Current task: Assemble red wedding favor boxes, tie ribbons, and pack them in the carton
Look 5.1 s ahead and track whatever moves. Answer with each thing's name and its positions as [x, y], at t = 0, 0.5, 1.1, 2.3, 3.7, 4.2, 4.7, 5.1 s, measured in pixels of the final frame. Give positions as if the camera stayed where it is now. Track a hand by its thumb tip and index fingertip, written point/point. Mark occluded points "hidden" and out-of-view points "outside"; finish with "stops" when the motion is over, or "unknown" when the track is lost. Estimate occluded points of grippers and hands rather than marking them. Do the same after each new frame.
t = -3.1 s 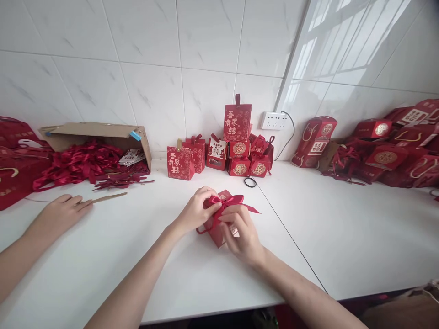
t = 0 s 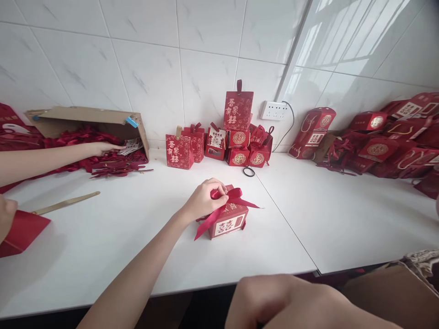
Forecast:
red favor box with white label and ribbon bow: [226, 215] [226, 215] [226, 214] [229, 204] [231, 208] [230, 193] [235, 182] [230, 188]
left hand: [227, 196]/[223, 200] [227, 197]/[222, 200] [226, 195]/[223, 198] [215, 186]/[211, 194] [222, 195]/[220, 188] [219, 187]/[215, 184] [217, 199]/[213, 202] [203, 174]/[206, 176]

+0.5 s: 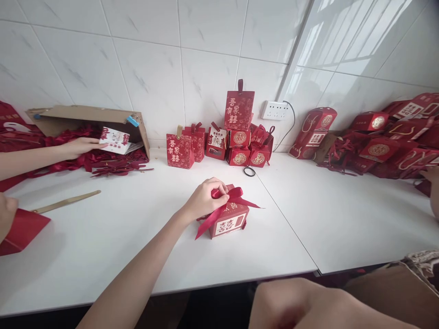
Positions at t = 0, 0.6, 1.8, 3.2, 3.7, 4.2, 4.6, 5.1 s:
red favor box with white label and ribbon bow: [226, 215] [227, 214] [229, 204] [231, 208] [231, 193] [236, 182] [230, 188] [234, 186]
left hand: [227, 197]/[223, 200] [227, 195]/[224, 198] [216, 186]/[212, 194] [223, 195]/[221, 188] [219, 187]/[215, 184] [218, 199]/[213, 202] [204, 174]/[207, 176] [225, 188]/[224, 190]

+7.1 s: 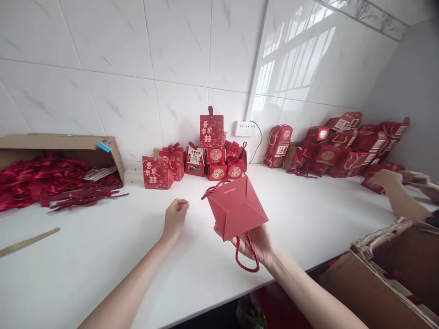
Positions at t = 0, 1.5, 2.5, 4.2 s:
red favor box with white label and ribbon bow: [237, 208] hidden outside hidden
left hand: [188, 206]/[188, 206] outside outside unknown

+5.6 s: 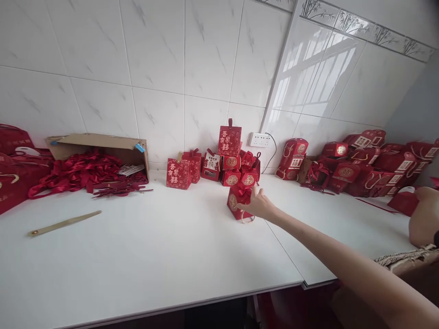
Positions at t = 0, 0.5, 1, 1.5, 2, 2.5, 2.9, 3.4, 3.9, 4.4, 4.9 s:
red favor box with gold emblem, bow and gold rope handles: [241, 202] [209, 212] [211, 211] [216, 202] [218, 203] [210, 210] [211, 205] [211, 207] [211, 206] [211, 207] [210, 211]
right hand: [237, 205]/[250, 190] [219, 193]/[221, 186] [215, 226]/[220, 189] [219, 219]/[224, 185] [223, 218]/[225, 184] [219, 223]/[218, 187] [231, 203]/[225, 192] [223, 199]/[228, 209] [225, 199]/[230, 209] [221, 203]/[228, 209] [220, 204]/[224, 211]

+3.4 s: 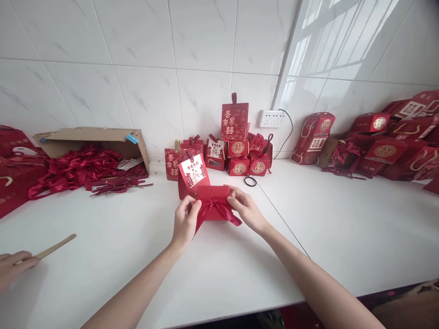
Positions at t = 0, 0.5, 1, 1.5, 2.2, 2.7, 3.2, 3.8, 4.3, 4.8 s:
left hand: [199, 200]/[194, 212] [198, 199]/[194, 210] [200, 201]/[195, 193] [213, 206]/[210, 199] [211, 207]/[215, 204] [211, 205]/[212, 205] [212, 206]/[212, 205] [203, 199]/[196, 196] [198, 198]/[197, 205] [198, 195]/[196, 204]
right hand: [227, 194]/[234, 205] [229, 194]/[236, 205] [225, 199]/[233, 205] [224, 200]/[229, 207] [189, 242]/[199, 254] [186, 243]/[189, 261] [221, 199]/[223, 223] [221, 198]/[231, 207] [225, 193]/[230, 202] [227, 191]/[231, 202]

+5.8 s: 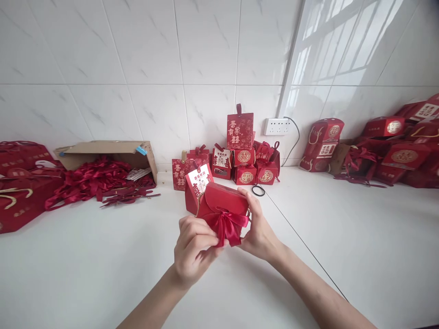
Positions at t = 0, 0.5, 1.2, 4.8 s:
red favor box with gold emblem, bow and gold rope handles: [224, 214] [236, 211] [343, 266] hidden
left hand: [224, 240]/[219, 248] [182, 202]/[178, 207] outside [142, 188]/[143, 185]
right hand: [224, 234]/[247, 193] [258, 195]/[234, 210] [396, 256]/[349, 263] [374, 300]/[388, 309]

